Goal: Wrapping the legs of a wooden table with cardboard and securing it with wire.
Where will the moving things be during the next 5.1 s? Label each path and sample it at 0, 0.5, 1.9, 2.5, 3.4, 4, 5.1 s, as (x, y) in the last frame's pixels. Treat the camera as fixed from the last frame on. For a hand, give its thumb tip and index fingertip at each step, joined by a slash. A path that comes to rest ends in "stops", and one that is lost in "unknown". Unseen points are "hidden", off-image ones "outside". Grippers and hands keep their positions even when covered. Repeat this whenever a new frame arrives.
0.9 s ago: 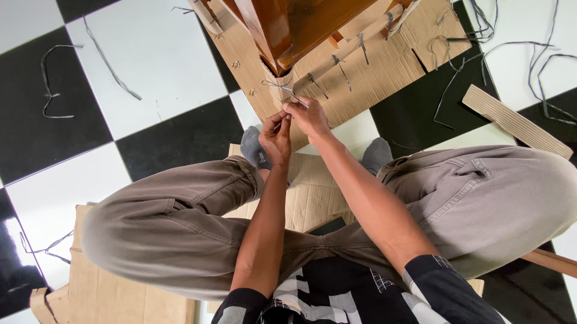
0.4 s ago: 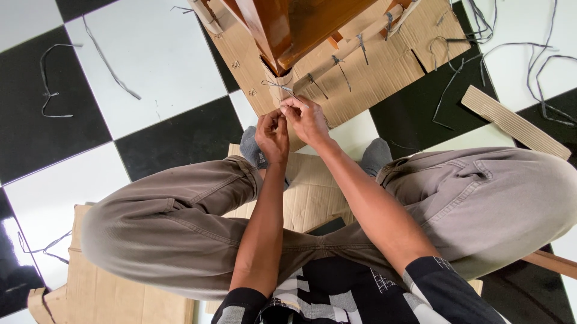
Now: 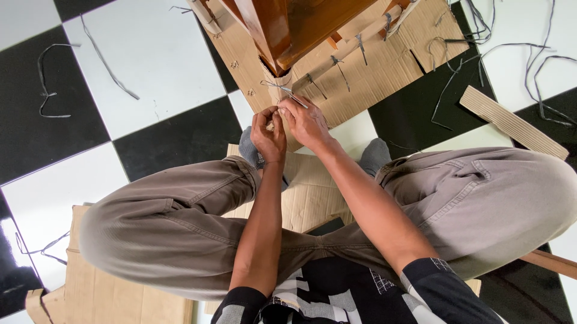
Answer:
left hand: (276, 113)/(277, 109) (271, 103)/(273, 100) (274, 101)/(278, 106) (274, 105)/(276, 108) (276, 112)/(275, 108) (267, 103)/(269, 101) (291, 124)/(291, 125)
right hand: (285, 108)/(280, 110) (284, 108)/(281, 106) (286, 106)/(278, 103) (286, 107)/(279, 104) (282, 110)/(281, 109) (283, 108)/(283, 107) (295, 127)/(298, 126)

